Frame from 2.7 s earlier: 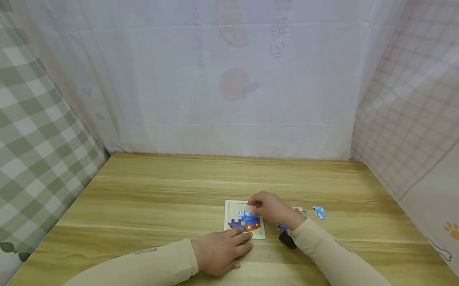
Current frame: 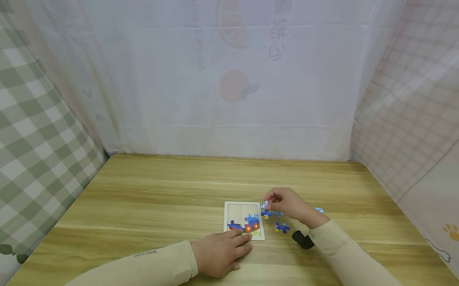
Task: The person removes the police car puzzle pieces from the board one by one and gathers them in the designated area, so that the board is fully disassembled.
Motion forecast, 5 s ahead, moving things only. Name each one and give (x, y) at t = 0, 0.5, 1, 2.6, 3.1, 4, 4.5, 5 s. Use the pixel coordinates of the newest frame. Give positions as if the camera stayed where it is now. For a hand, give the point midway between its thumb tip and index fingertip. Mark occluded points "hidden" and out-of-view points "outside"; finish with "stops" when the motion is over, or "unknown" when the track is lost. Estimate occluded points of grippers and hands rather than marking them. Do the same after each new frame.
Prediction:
blue puzzle piece with cartoon eye: (268, 211) (285, 218) (297, 225) (301, 229) stops
right hand: (270, 207) (290, 214) (300, 220) (305, 225) (305, 225) (275, 214) (261, 216) (255, 222)

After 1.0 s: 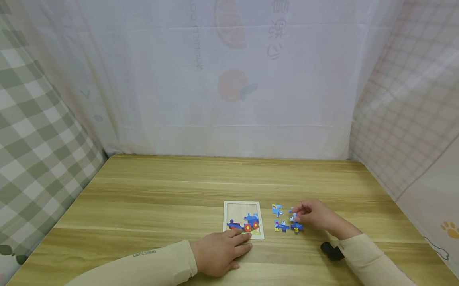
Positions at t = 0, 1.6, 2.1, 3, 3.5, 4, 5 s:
right hand: (299, 219) (304, 224) (304, 224) (274, 213) (260, 215) (254, 221) (257, 216)

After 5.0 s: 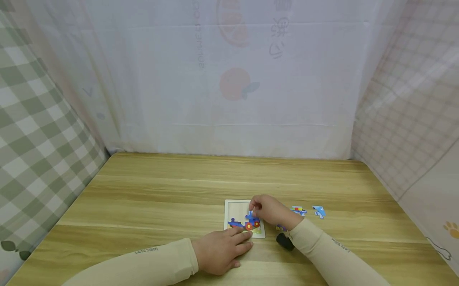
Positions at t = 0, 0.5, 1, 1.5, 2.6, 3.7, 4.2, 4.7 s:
blue car rear puzzle piece: (252, 217) (253, 217) (255, 214) (277, 209) (318, 221) (325, 227) stops
right hand: (258, 215) (257, 215) (259, 211) (281, 208) (323, 218) (330, 225) stops

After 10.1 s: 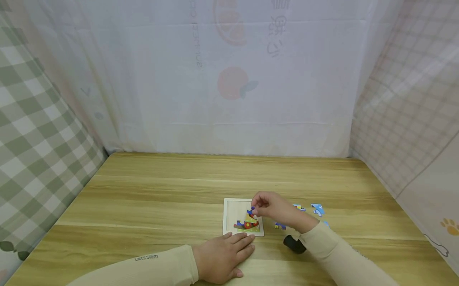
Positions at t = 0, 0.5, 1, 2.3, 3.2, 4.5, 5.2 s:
blue and yellow corner puzzle piece: (252, 216) (268, 224) (279, 234) (283, 245) stops
right hand: (256, 212) (273, 219) (283, 230) (288, 244) (289, 244) (283, 232) (253, 223)

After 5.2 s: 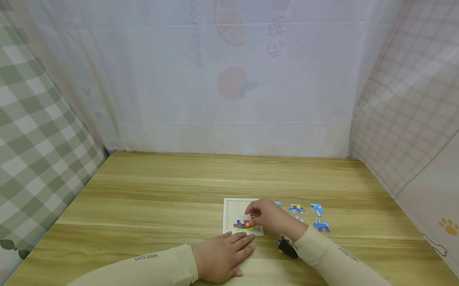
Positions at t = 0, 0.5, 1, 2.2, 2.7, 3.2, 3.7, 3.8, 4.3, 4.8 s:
puzzle piece with red wheel and green edge: (242, 226) (242, 226) (240, 225) (242, 226) (243, 218) (261, 216) (282, 220) (286, 223) (298, 237) (304, 245)
right hand: (252, 223) (245, 226) (245, 228) (244, 224) (246, 216) (264, 214) (285, 219) (289, 221) (301, 234) (307, 243)

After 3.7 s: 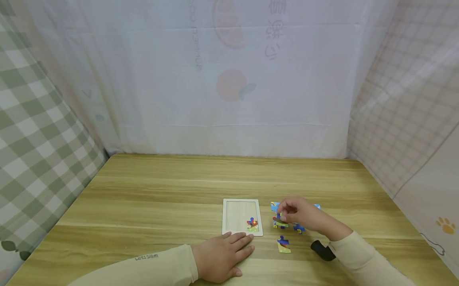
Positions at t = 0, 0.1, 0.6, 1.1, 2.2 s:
puzzle piece with red wheel and green edge: (280, 220) (285, 222) (297, 236) (303, 245) (304, 246)
right hand: (284, 219) (287, 221) (300, 234) (306, 243) (306, 246)

